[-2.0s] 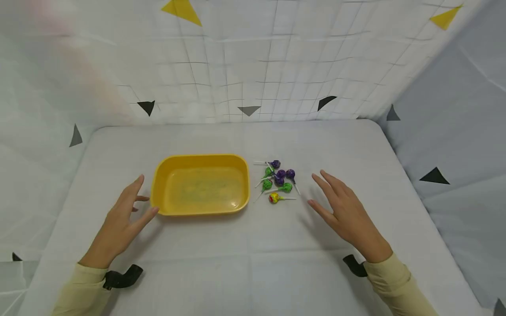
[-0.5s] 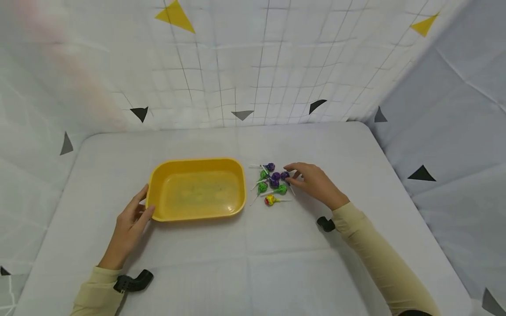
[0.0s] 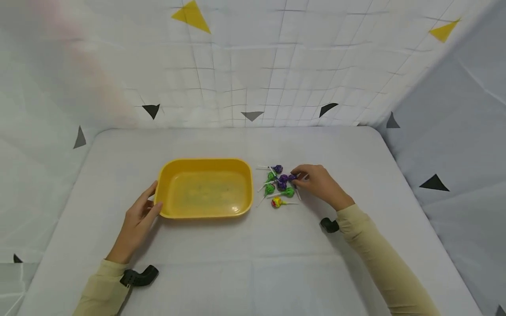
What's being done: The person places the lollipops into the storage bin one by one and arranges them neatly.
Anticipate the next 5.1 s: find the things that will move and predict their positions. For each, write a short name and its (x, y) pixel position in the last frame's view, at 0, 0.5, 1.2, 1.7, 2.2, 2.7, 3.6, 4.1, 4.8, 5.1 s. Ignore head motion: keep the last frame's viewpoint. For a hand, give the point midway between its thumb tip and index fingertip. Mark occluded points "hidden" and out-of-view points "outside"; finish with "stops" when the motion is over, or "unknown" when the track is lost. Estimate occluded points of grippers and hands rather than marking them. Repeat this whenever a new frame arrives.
purple lollipop: (292, 179) (293, 180) (295, 177) (289, 171) (273, 167) (261, 167) (241, 167) (230, 167) (219, 166) (213, 165)
right hand: (297, 179) (298, 179) (301, 176) (294, 170) (278, 168) (267, 167) (247, 168) (236, 168) (225, 165) (220, 164)

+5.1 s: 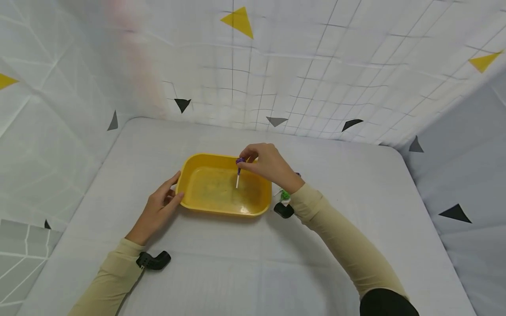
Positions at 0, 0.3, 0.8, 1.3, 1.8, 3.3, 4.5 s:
purple lollipop: (240, 163) (234, 163) (228, 162) (220, 160) (212, 163) (193, 179) (192, 177)
right hand: (244, 164) (237, 164) (232, 163) (224, 161) (216, 164) (196, 177) (197, 177)

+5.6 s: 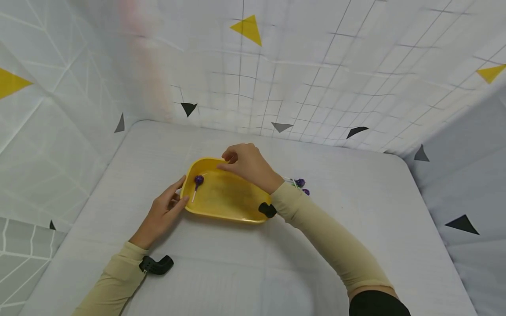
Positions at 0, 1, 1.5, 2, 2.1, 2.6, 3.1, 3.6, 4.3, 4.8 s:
purple lollipop: (300, 183) (300, 183) (300, 183) (300, 183) (300, 183) (299, 180) (295, 179) (293, 178) (290, 173) (288, 169)
right hand: (225, 164) (273, 158) (295, 166) (308, 175) (308, 178) (302, 180) (300, 179) (299, 178) (297, 172) (294, 168)

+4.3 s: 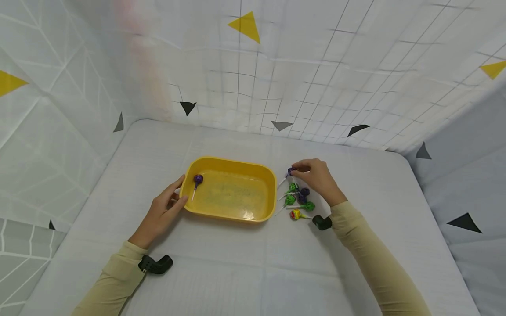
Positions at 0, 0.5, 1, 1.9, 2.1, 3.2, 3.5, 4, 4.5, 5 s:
purple lollipop: (290, 172) (288, 168) (285, 165) (272, 162) (269, 163) (251, 167) (246, 169) (239, 171) (231, 171) (224, 172)
right hand: (297, 171) (294, 167) (291, 164) (278, 162) (274, 163) (255, 167) (250, 170) (242, 171) (235, 171) (227, 173)

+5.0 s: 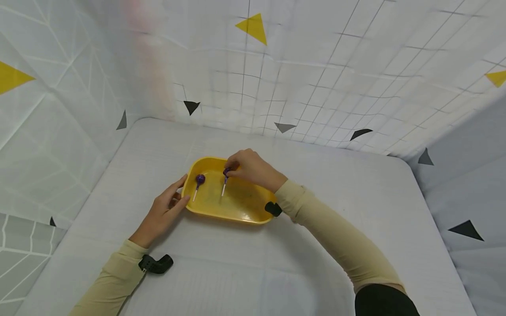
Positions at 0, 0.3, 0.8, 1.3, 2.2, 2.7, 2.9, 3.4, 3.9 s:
purple lollipop: (227, 173) (221, 175) (213, 180) (210, 181) stops
right hand: (230, 173) (224, 175) (216, 179) (213, 180) stops

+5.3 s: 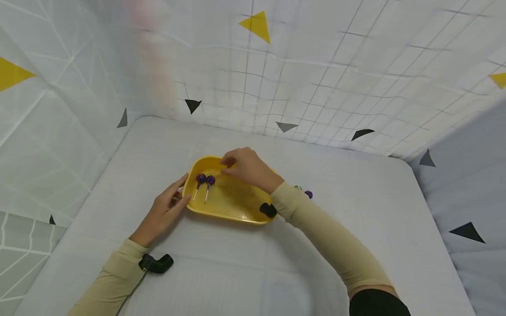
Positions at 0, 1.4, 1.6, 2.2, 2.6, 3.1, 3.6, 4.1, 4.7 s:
right hand: (226, 169) (263, 169) (268, 171) (290, 178) (300, 184) (315, 190) (315, 194) (317, 189) (311, 186)

